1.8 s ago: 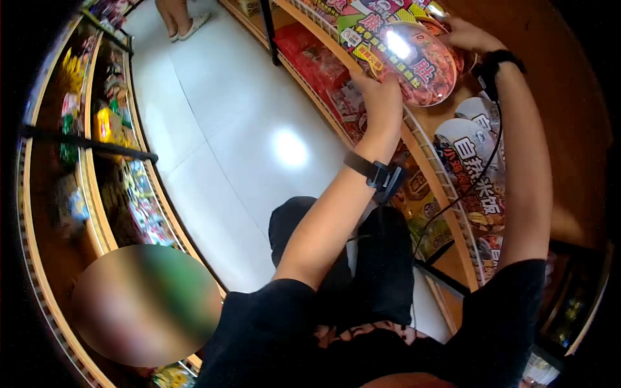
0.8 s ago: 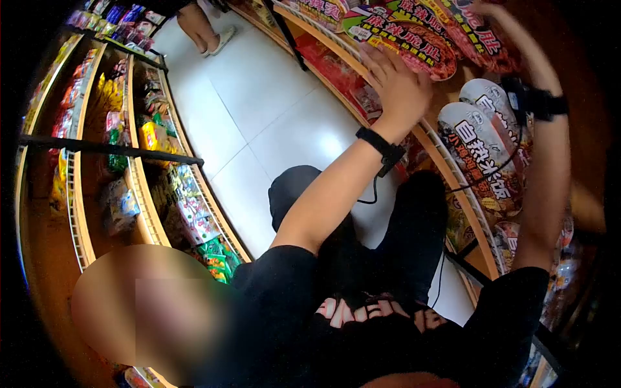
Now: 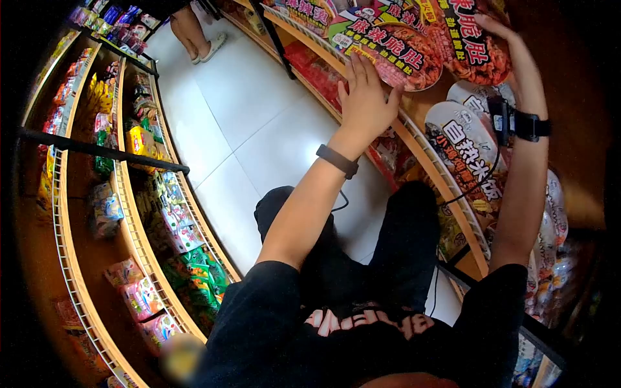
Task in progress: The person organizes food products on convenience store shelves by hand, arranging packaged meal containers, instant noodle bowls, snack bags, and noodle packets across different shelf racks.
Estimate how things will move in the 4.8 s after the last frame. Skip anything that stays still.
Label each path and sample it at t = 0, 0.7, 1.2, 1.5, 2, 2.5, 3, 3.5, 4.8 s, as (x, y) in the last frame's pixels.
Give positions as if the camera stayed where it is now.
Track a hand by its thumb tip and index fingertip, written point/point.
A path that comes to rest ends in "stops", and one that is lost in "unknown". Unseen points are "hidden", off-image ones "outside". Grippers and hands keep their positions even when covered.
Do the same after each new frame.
red and green oval hot pot container: (388, 50) (389, 51) (399, 54) (397, 52) (402, 47) (407, 37) (412, 27) stops
red and green oval hot pot container: (472, 39) (465, 37) (470, 40) (467, 38) (465, 36) (419, 43) (394, 62) stops
left hand: (400, 88)/(360, 56) (375, 90)/(359, 57) (378, 80)/(365, 52) (385, 83)/(367, 53) (420, 76)/(392, 53) (364, 39)/(353, 25) (427, 76)/(382, 46) (439, 92)/(382, 50) (424, 78)/(381, 58)
right hand: (481, 24)/(471, 21) (481, 27)/(469, 23) (490, 31)/(478, 24) (485, 27)/(472, 20) (483, 26)/(471, 18) (442, 28)/(445, 10) (439, 65)/(422, 43) (480, 26)/(477, 26) (434, 30)/(432, 32)

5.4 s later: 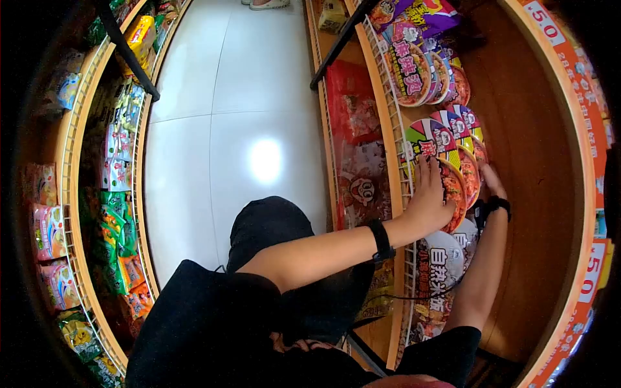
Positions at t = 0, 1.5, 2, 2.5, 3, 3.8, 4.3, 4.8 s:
red and green oval hot pot container: (435, 173) (446, 189) (455, 172) (463, 154) stops
red and green oval hot pot container: (472, 143) (488, 169) (447, 177) (431, 184) (434, 184) (432, 174) stops
pink and purple oval meal container: (437, 72) (437, 72) (437, 72) (437, 72) (437, 72) (432, 74) (431, 83) (471, 81)
left hand: (449, 199)/(429, 158) (453, 141)/(461, 147) (454, 152)/(434, 125) (434, 194)/(438, 161) (439, 125)/(433, 85) (433, 143)/(438, 110) (422, 78)/(405, 52) (422, 63)/(402, 55)
right hand: (475, 156)/(467, 158) (508, 189)/(502, 178) (465, 173)/(478, 164) (448, 185)/(458, 176) (451, 195)/(464, 199) (446, 77)/(453, 79) (431, 79)/(432, 82) (485, 92)/(478, 94)

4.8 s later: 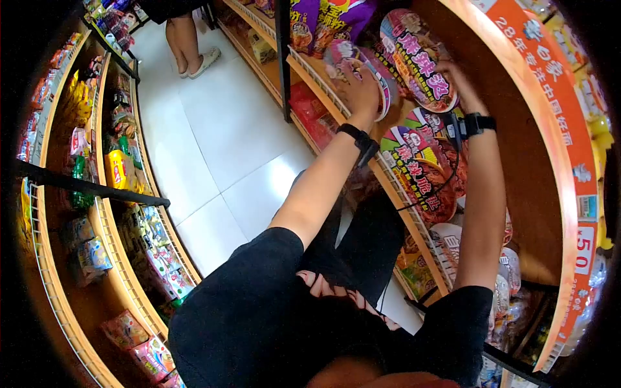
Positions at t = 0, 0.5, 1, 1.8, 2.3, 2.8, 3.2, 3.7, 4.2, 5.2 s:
pink and purple oval meal container: (357, 80) (371, 79) (389, 78) (389, 78) (389, 78) (389, 78) (389, 78) (392, 63) (391, 62) hidden
pink and purple oval meal container: (417, 60) (371, 69) (360, 88) (357, 92) (358, 89) (369, 76) (367, 79) (364, 77) (365, 69) hidden
red and green oval hot pot container: (406, 58) (406, 58) (406, 58) (403, 59) (418, 51) (433, 52) (424, 64) (457, 71) (485, 93) (374, 77)
left hand: (364, 66)/(342, 64) (334, 75)/(317, 64) (377, 83)/(349, 68) (368, 85)/(344, 72) (362, 83)/(342, 75) (378, 66)/(354, 64) (403, 106)/(372, 65) (408, 99)/(422, 69) (415, 90)/(418, 65) (327, 61)/(319, 53)
right hand: (436, 64)/(431, 66) (383, 68)/(390, 56) (407, 58)/(409, 67) (397, 58)/(401, 65) (427, 43)/(429, 31) (462, 51)/(454, 43) (446, 58)/(443, 60) (485, 73)/(473, 66) (514, 96)/(504, 86) (389, 60)/(402, 47)

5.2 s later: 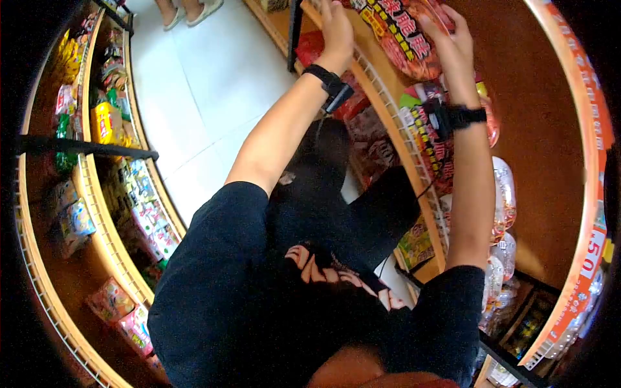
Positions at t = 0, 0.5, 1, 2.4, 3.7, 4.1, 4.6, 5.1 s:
red and green oval hot pot container: (403, 29) (387, 35) (406, 54) hidden hidden hidden hidden hidden
red milk candy bag: hidden hidden hidden (387, 149) (372, 162) (366, 170) (370, 170) (364, 173)
left hand: (349, 7)/(339, 0) (406, 93)/(395, 66) (406, 110)/(409, 102) (419, 162)/(428, 146) (415, 199)/(423, 185) (389, 166)/(387, 159) (365, 136)/(357, 120) (363, 156)/(361, 145)
right hand: (425, 13)/(437, 6) (398, 40)/(407, 23) (477, 130)/(496, 145) (354, 175)/(357, 164) (374, 193)/(375, 194) (361, 180)/(363, 173) (366, 194)/(365, 195) (375, 202)/(374, 195)

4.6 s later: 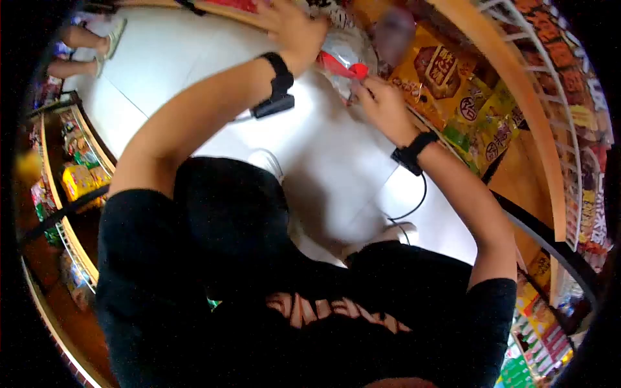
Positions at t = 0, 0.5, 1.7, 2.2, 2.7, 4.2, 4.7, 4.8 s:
red milk candy bag: (344, 48) (341, 59) (402, 120) (376, 43) (374, 35) (385, 43) (372, 51) (369, 49)
left hand: (308, 9)/outside (323, 35)/(314, 24) (376, 108)/(365, 113) (325, 0)/(333, 6) (356, 55)/(367, 30) (381, 105)/(393, 103) (377, 38)/(397, 30) (378, 52)/(396, 42)
right hand: (355, 87)/(359, 91) (384, 97)/(378, 87) (412, 132)/(408, 120) (433, 36)/(422, 26) (470, 134)/(476, 124) (473, 131)/(479, 125) (442, 96)/(455, 71) (406, 95)/(406, 65)

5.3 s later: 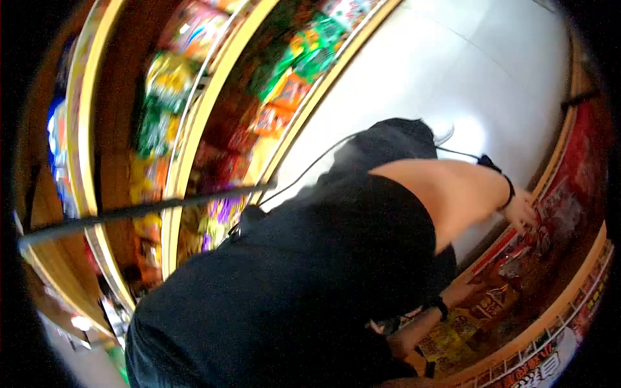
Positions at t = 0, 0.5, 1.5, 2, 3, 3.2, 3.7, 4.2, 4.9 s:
green instant noodle packet: (171, 80) (171, 80) (171, 80) (174, 84) (188, 71) (187, 71) (188, 69) (190, 70) (197, 12)
green instant noodle packet: (158, 128) (158, 128) (157, 132) (171, 137) (171, 142) (168, 141) (180, 131) (183, 123) (189, 66)
left hand: (513, 219)/(519, 230) (285, 104)/(290, 95) (160, 96)/(143, 89) (173, 112)/(151, 104) (163, 111)/(153, 107) (164, 109)/(152, 105) (152, 149)/(142, 168) (170, 139)/(159, 150) (175, 88)/(162, 96)
right hand: (480, 281)/(494, 286) (474, 275)/(485, 277) (314, 103)/(308, 84) (180, 82)/(161, 74) (173, 66)/(189, 47) (174, 65)/(190, 43) (179, 64)/(190, 43) (187, 64)/(194, 45) (192, 8)/(202, 5)

